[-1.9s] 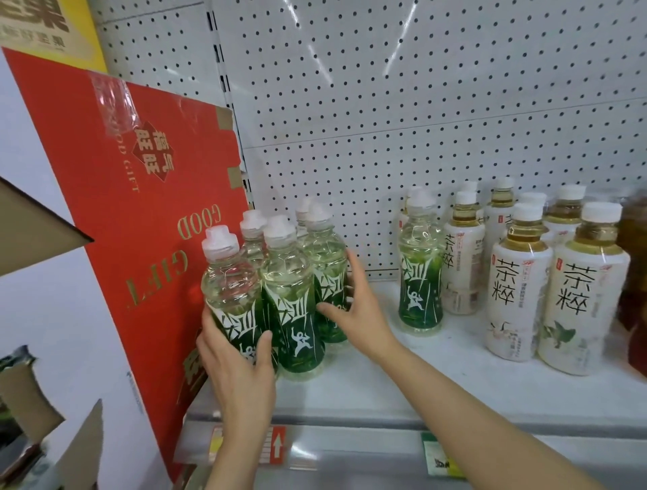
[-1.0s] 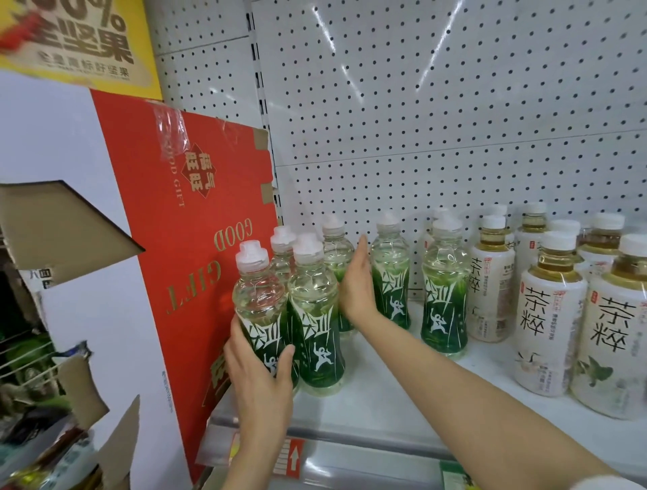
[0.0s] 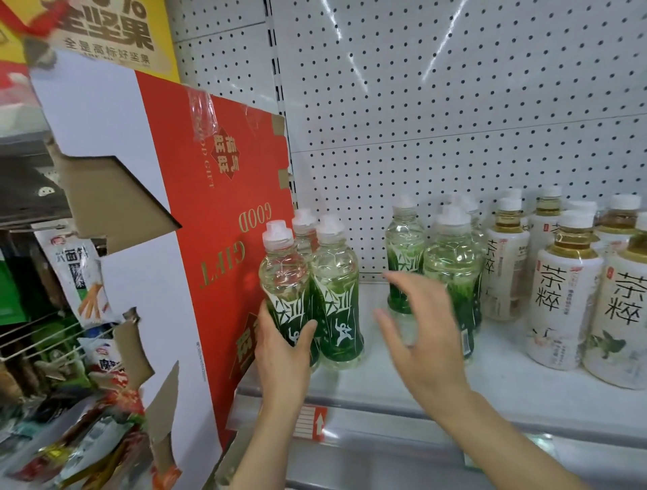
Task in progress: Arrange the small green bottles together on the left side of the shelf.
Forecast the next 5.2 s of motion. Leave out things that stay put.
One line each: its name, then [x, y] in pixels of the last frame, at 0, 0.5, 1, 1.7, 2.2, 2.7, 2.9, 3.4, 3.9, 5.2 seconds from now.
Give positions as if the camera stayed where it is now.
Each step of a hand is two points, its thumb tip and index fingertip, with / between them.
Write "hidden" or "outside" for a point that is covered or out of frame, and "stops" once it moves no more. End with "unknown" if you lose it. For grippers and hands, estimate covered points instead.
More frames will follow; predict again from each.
green sports drink bottle: [337, 293] [357, 277] [337, 259] [333, 257] [327, 220] stops
green sports drink bottle: [405, 253] [405, 253] [405, 253] [405, 253] [405, 253] [405, 253] [405, 253] [387, 253] [375, 251] [375, 251]
green sports drink bottle: [453, 278] [453, 278] [453, 278] [453, 278] [453, 278] [418, 284] [358, 284] [321, 299] [344, 300] [345, 294]
green sports drink bottle: [473, 232] [473, 232] [473, 232] [473, 232] [473, 232] [473, 232] [473, 232] [473, 232] [473, 232] [379, 271]
left hand: [315, 318]/[268, 292] [313, 319]/[267, 293] [308, 324]/[264, 293] [304, 325]/[274, 303] [393, 298]/[371, 268] [456, 301]/[403, 276] [400, 301]/[337, 272] [354, 323]/[314, 285] [380, 322]/[328, 278] [378, 315]/[331, 274]
right hand: [373, 303]/[390, 264] [342, 297]/[371, 271] [330, 279]/[345, 257] [331, 287]/[344, 263] [415, 359]/[412, 336] [473, 342]/[478, 315] [413, 305]/[431, 271] [372, 283]/[399, 270] [371, 290]/[392, 265] [360, 304]/[381, 281]

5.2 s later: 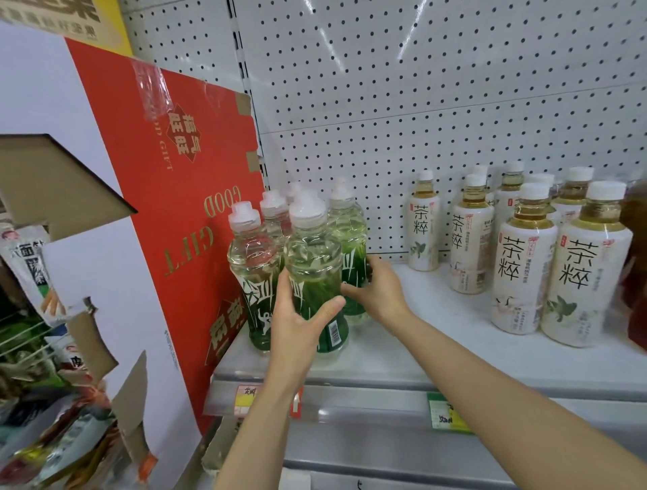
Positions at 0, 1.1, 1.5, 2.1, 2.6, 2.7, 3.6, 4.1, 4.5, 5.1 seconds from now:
green sports drink bottle: [255, 278] [267, 278] [267, 277] [270, 282] stops
green sports drink bottle: [348, 251] [344, 236] stops
white tea bottle with pale flower label: [523, 261] [523, 261] [523, 261] [523, 261] [523, 261] [523, 261] [484, 260] [364, 278] [357, 276] [357, 276]
white tea bottle with green leaf label: [586, 267] [586, 267] [586, 267] [586, 267] [586, 267] [586, 267] [596, 263] [583, 260] [511, 276] [453, 286]
white tea bottle with pale flower label: [470, 235] [470, 235] [470, 235] [470, 235] [470, 235] [470, 235] [470, 235] [470, 235] [470, 235] [491, 240]
left hand: [348, 294]/[302, 256] [295, 310]/[259, 285] [302, 297]/[269, 262] [298, 300]/[269, 264] [294, 281]/[234, 256] [292, 273]/[232, 249] [529, 271]/[474, 231] [407, 281]/[362, 253] [541, 265]/[464, 215] [481, 279]/[426, 223]
right hand: [334, 285]/[354, 262] [327, 325]/[335, 284] [311, 310]/[363, 249] [367, 227]/[374, 229] [362, 256]/[376, 238] [380, 277]/[387, 257] [581, 306]/[643, 247] [546, 294]/[614, 238] [486, 303]/[514, 241] [449, 210]/[480, 169]

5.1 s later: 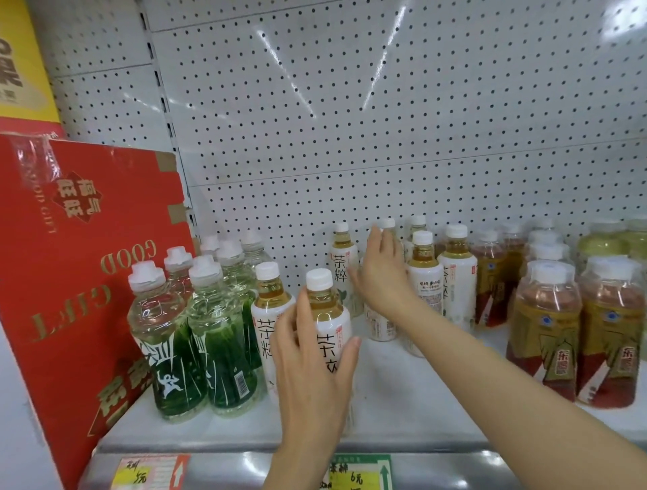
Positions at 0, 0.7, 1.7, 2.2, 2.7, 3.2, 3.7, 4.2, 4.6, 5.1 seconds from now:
white tea bottle with pale flower label: [273, 323] [273, 323] [273, 323] [286, 326] [334, 296] [327, 294] [325, 248] stops
white tea bottle with green leaf label: [328, 343] [313, 337] [302, 322] [304, 347] [354, 339] [341, 337] [319, 316] [331, 283] stops
white tea bottle with pale flower label: [380, 293] [330, 275] [326, 237] stops
white tea bottle with green leaf label: [344, 265] [343, 232] [328, 229] stops
white tea bottle with pale flower label: [425, 283] [425, 283] [425, 283] [425, 283] [425, 283] [425, 283] [425, 283] [423, 289] [374, 338] [279, 340]
white tea bottle with green leaf label: [458, 278] [458, 278] [458, 278] [458, 278] [458, 278] [458, 278] [458, 278] [458, 278] [456, 280] [398, 302]
left hand: [354, 336]/[301, 284] [351, 339]/[293, 295] [353, 341]/[297, 291] [301, 364]/[278, 336] [342, 325]/[328, 313] [327, 305]/[314, 299] [341, 321]/[307, 270] [456, 301]/[407, 277] [404, 363]/[371, 318] [316, 350]/[262, 313]
right hand: [350, 263]/[377, 225] [322, 247]/[319, 230] [357, 256]/[348, 263] [299, 394]/[320, 331] [351, 368]/[362, 325] [341, 362]/[350, 324] [361, 349]/[370, 317] [446, 347]/[449, 318] [438, 313]/[481, 291] [378, 329]/[407, 305]

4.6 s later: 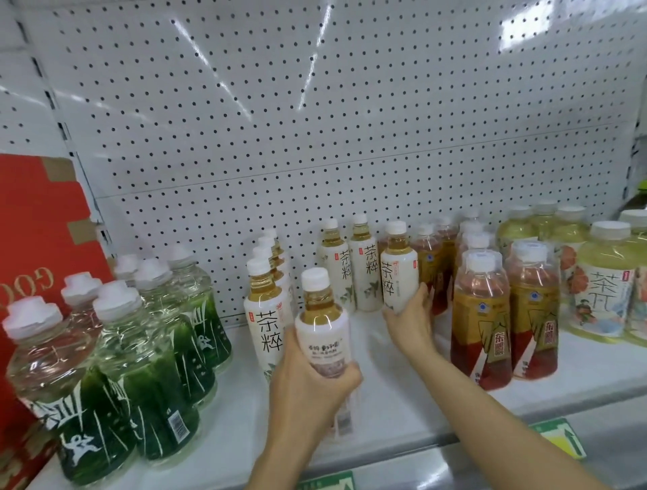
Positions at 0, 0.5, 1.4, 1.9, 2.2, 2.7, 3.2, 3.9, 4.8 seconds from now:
white tea bottle with pale flower label: [326, 349] [219, 368] [220, 364] [220, 364] [220, 364] [220, 364] [220, 364] hidden [254, 364]
white tea bottle with green leaf label: [400, 275] [348, 306] [309, 341] [318, 330] [325, 322] [336, 308] [334, 302] [304, 286] [294, 282]
white tea bottle with green leaf label: [336, 263] [336, 263] [335, 263] [324, 252] [317, 245] [304, 231] stops
left hand: [358, 368]/[320, 326] [264, 372]/[197, 338] [337, 378]/[270, 321] unknown
right hand: [387, 309]/[424, 283] [330, 334]/[357, 306] [327, 289]/[347, 268] unknown

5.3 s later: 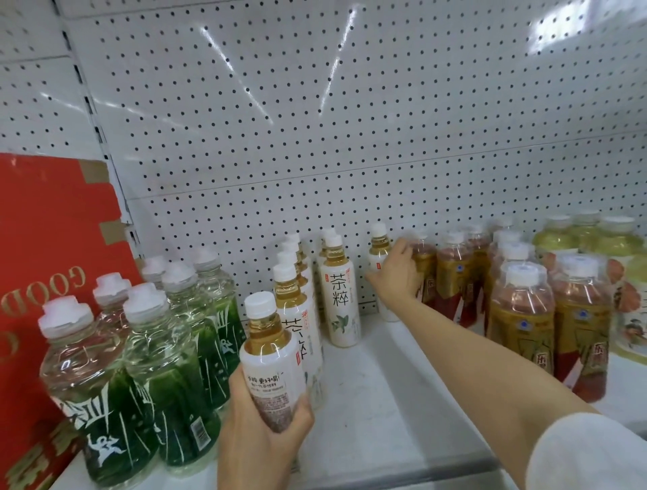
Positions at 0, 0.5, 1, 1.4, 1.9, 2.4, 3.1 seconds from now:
white tea bottle with green leaf label: [296, 318] [296, 318] [296, 318] [296, 318] [295, 357] [297, 346] [302, 340]
white tea bottle with pale flower label: [273, 374] [274, 376] [271, 375] [306, 375] [359, 335] [347, 329] [347, 328]
white tea bottle with green leaf label: [383, 273] [366, 311] [350, 305] [331, 246] stops
left hand: [315, 403]/[263, 356] [328, 404]/[256, 357] [313, 401]/[249, 370] [334, 412]/[292, 366] [310, 359]/[269, 317] [322, 353]/[291, 314] [324, 320]/[298, 289]
right hand: [365, 270]/[397, 245] [341, 303]/[375, 277] [330, 333]/[363, 300] [353, 327]/[379, 301] [353, 350]/[365, 313] [342, 343]/[355, 303] [365, 270]/[336, 279]

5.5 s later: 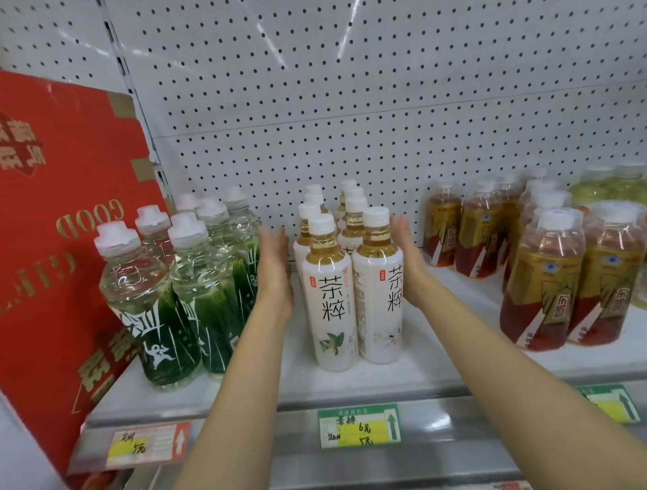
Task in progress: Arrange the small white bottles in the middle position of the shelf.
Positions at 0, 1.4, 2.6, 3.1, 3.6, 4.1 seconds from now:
white tea bottle with green leaf label: [330, 295] [316, 296] [325, 295] stops
white tea bottle with pale flower label: [379, 287] [367, 292] [379, 285] stops
gold and red energy drink bottle: [544, 280] [544, 280] [544, 280] [541, 280] [450, 288] [454, 300]
gold and red energy drink bottle: [605, 274] [605, 274] [605, 274] [615, 274] outside outside
gold and red energy drink bottle: [549, 200] [549, 200] [549, 200] [549, 200] [549, 200] [539, 253]
left hand: [266, 225]/[288, 228] [354, 313]/[317, 266] [505, 328]/[477, 291] [593, 274]/[533, 190] [464, 270]/[446, 215] [571, 223]/[544, 198]
right hand: [395, 209]/[373, 226] [382, 262]/[371, 242] [616, 342]/[623, 309] [583, 270]/outside [616, 260]/outside [638, 242]/outside

